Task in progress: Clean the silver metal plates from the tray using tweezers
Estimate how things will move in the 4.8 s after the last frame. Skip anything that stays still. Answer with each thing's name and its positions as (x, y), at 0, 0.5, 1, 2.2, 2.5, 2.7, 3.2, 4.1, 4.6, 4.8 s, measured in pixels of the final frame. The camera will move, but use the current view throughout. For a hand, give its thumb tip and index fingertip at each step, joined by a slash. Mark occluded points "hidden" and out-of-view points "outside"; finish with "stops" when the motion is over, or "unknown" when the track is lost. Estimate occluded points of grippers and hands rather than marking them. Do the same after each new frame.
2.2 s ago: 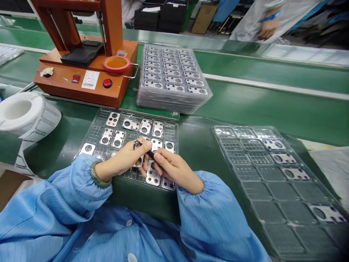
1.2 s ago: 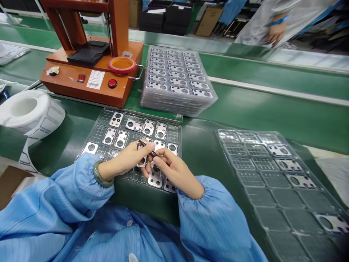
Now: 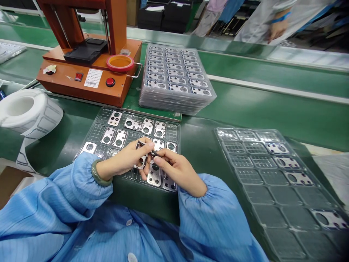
silver metal plate: (141, 154) (142, 155) (142, 155) (145, 148) (143, 142) (143, 142) (141, 141) (141, 143) stops
black tweezers: (153, 154) (154, 156) (154, 155) (158, 147) (159, 145) (158, 145) (156, 146) (154, 147) stops
left hand: (157, 142)/(153, 150) (159, 145)/(153, 154) (159, 145)/(153, 155) (155, 148)/(153, 147) (155, 143)/(152, 140) (153, 143)/(151, 134) stops
right hand: (153, 157)/(153, 162) (156, 154)/(158, 172) (153, 158)/(156, 162) (162, 147)/(164, 162) (157, 150)/(161, 159) (159, 149)/(159, 161) (158, 149)/(155, 165) (156, 149)/(150, 161) (156, 149)/(151, 157) (156, 149)/(151, 158)

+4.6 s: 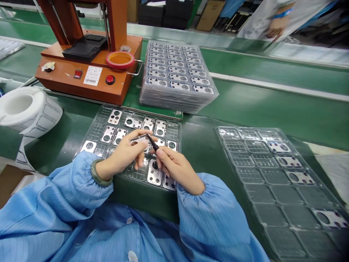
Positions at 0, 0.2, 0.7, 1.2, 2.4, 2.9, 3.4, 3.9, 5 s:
black tweezers: (154, 146) (155, 148) (153, 147) (154, 145) (153, 144) (155, 148) (156, 150) (155, 149) (158, 151)
right hand: (156, 148)/(151, 156) (157, 148)/(151, 156) (156, 148)/(150, 158) (156, 147)/(154, 160) (156, 148)/(153, 156) (151, 152)/(153, 155) (151, 153)/(152, 153) (157, 147)/(154, 162) (150, 152)/(152, 155)

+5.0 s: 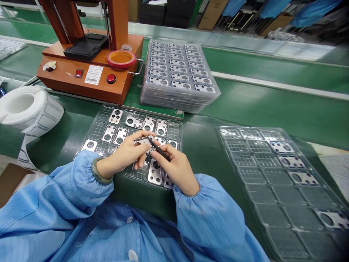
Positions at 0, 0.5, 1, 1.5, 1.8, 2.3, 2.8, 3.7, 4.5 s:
black tweezers: (159, 151) (154, 145) (156, 149) (154, 146) (155, 147) (158, 154) (154, 147) stops
right hand: (151, 152)/(153, 154) (155, 148)/(152, 160) (151, 151)/(158, 153) (154, 150)/(157, 155) (156, 147)/(156, 159) (157, 144)/(153, 157) (156, 146)/(154, 156) (152, 149)/(155, 157) (155, 147)/(154, 157)

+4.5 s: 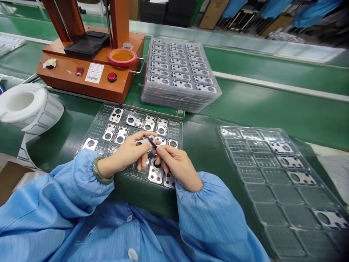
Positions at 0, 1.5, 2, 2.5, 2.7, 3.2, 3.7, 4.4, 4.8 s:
right hand: (156, 146)/(154, 157) (159, 144)/(156, 155) (162, 143)/(157, 155) (156, 149)/(160, 150) (158, 145)/(158, 156) (152, 151)/(158, 153) (151, 151)/(157, 154) (152, 151)/(154, 154) (154, 150)/(154, 157)

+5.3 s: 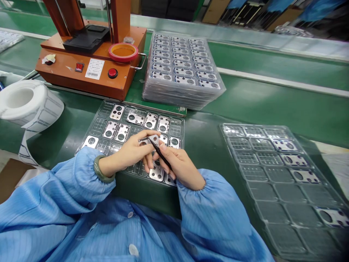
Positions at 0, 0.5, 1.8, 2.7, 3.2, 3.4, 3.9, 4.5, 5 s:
black tweezers: (160, 154) (155, 146) stops
left hand: (158, 147)/(161, 134) (157, 147)/(159, 135) (156, 145)/(158, 134) (160, 140)/(160, 134) (157, 137)/(160, 132) (158, 137)/(160, 132) (158, 137)/(158, 133) (160, 139)/(160, 134) (157, 136)/(158, 132)
right hand: (159, 143)/(154, 160) (153, 150)/(157, 156) (153, 150)/(155, 157) (156, 147)/(155, 158) (154, 150)/(154, 155) (156, 147)/(154, 161) (153, 147)/(157, 155) (155, 148)/(157, 163) (151, 150)/(157, 151)

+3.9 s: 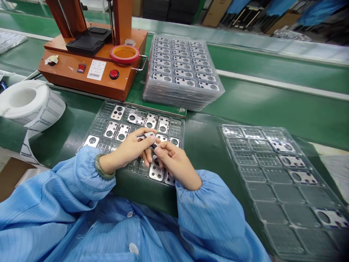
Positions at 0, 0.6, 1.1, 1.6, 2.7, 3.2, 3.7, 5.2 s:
black tweezers: (154, 146) (155, 148) (155, 147) (158, 154) (154, 150) (160, 156) (155, 148) (153, 149)
right hand: (153, 147)/(157, 155) (155, 147)/(157, 162) (151, 149)/(157, 151) (157, 144)/(157, 163) (155, 146)/(157, 162) (157, 143)/(151, 160) (155, 149)/(155, 159) (152, 153)/(153, 157)

